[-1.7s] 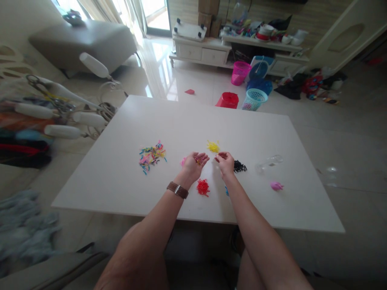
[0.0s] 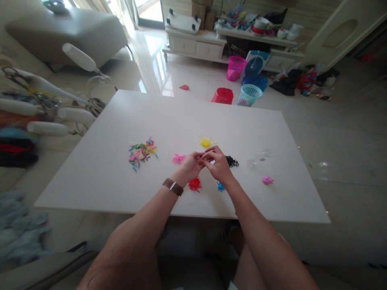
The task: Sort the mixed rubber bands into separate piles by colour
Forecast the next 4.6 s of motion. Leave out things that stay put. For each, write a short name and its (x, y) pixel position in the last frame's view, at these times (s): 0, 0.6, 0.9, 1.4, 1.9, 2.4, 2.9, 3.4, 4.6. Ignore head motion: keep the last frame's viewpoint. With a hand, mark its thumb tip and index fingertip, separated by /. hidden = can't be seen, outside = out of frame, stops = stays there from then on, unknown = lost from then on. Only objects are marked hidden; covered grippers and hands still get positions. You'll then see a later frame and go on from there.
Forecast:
small handful of mixed rubber bands: (199, 159) (195, 159) (194, 157) (194, 158) (194, 160) (193, 159) (192, 159) (191, 158) hidden
left hand: (202, 155)/(204, 153) (195, 154)/(197, 150) (194, 154)/(197, 149) (195, 155)/(199, 152) (197, 155)/(199, 153) (201, 155)/(200, 153) (175, 152)/(176, 153) (192, 159)/(197, 153) (187, 152)/(184, 152)
right hand: (203, 159)/(201, 160) (212, 150)/(215, 152) (210, 141)/(212, 143) (200, 157)/(199, 157) (204, 154)/(203, 155) (206, 154)/(205, 154) (211, 157)/(209, 157) (205, 160)/(203, 160) (212, 159)/(212, 159)

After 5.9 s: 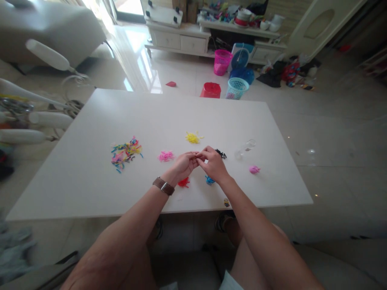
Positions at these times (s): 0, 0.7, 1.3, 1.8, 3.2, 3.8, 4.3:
left hand: (198, 155)/(200, 153) (201, 158)/(201, 157) (177, 146)/(177, 144) (175, 144)/(175, 142) (172, 148)/(173, 146) (120, 161)/(120, 158) (127, 163)/(129, 161)
right hand: (198, 159)/(195, 158) (200, 160)/(199, 162) (196, 144)/(199, 146) (201, 135)/(200, 137) (223, 150)/(223, 149) (217, 150)/(216, 151) (215, 151)/(214, 152)

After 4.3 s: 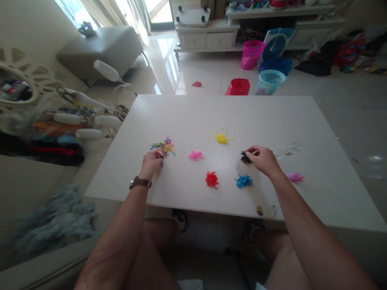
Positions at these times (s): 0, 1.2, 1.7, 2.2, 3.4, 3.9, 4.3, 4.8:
left hand: (162, 160)/(163, 158) (163, 161)/(162, 158) (165, 152)/(165, 152) (174, 149)/(176, 147) (163, 157)/(163, 158) (165, 159)/(165, 157) (166, 158)/(166, 159) (204, 160)/(199, 165)
right hand: (247, 153)/(245, 154) (243, 155)/(242, 156) (242, 155)/(241, 157) (234, 158)/(233, 159) (233, 160)/(232, 162) (232, 162)/(231, 164) (232, 163)/(230, 164) (214, 164)/(212, 160)

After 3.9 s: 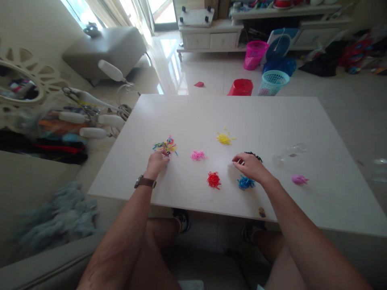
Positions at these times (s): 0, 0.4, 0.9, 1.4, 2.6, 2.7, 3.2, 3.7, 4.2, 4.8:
yellow rubber band: hidden hidden hidden hidden hidden (205, 157) (216, 161) (233, 146) (230, 137) hidden
left hand: (167, 159)/(168, 157) (168, 157)/(168, 158) (207, 160)/(202, 165) (213, 163)/(209, 167) (195, 148)/(202, 151) (198, 147)/(207, 151) (214, 161)/(219, 157) (213, 152)/(210, 156) (210, 146)/(207, 150) (222, 166)/(218, 165)
right hand: (235, 163)/(233, 164) (234, 163)/(232, 165) (216, 164)/(214, 160) (214, 161)/(214, 163) (220, 161)/(218, 160) (219, 161)/(217, 161) (218, 161)/(216, 163) (232, 148)/(234, 148) (228, 133)/(230, 136) (227, 166)/(226, 166)

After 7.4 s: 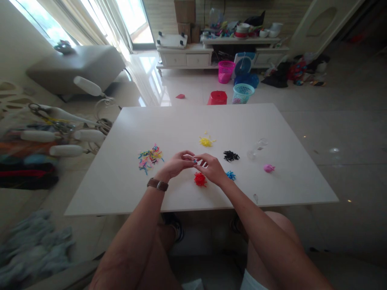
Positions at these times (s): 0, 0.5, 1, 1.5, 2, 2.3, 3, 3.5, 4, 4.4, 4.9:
left hand: (196, 164)/(194, 157) (196, 164)/(193, 158) (196, 164)/(194, 158) (196, 165)/(195, 160) (192, 162)/(193, 159) (194, 160)/(196, 160) (192, 156)/(188, 154) (192, 158)/(192, 156) (195, 159)/(194, 161) (182, 159)/(184, 158) (197, 161)/(193, 157)
right hand: (195, 166)/(192, 160) (198, 162)/(196, 161) (196, 163)/(192, 161) (197, 160)/(197, 161) (199, 157)/(199, 158) (197, 157)/(197, 159) (199, 156)/(199, 156) (198, 156)/(199, 156) (198, 156)/(199, 156) (199, 156)/(200, 156) (197, 160)/(193, 157)

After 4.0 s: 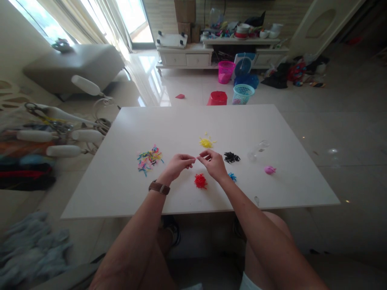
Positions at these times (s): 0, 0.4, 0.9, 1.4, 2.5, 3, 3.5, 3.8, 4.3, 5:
small tangle of blue and mixed rubber bands: (193, 162) (194, 162) (195, 161) (198, 163) (204, 159) stops
left hand: (195, 161)/(195, 162) (182, 160)/(184, 159) (198, 163)/(194, 158) (199, 164)/(194, 160) (204, 160)/(204, 163) (204, 160)/(203, 164) (204, 159)/(204, 163) (207, 162)/(205, 164) stops
right hand: (198, 158)/(200, 157) (199, 157)/(201, 157) (197, 161)/(194, 158) (201, 159)/(200, 161) (205, 156)/(205, 157) (206, 155)/(206, 157) (206, 155)/(205, 157) (206, 155)/(205, 157) (207, 154)/(207, 157) (208, 153)/(208, 155)

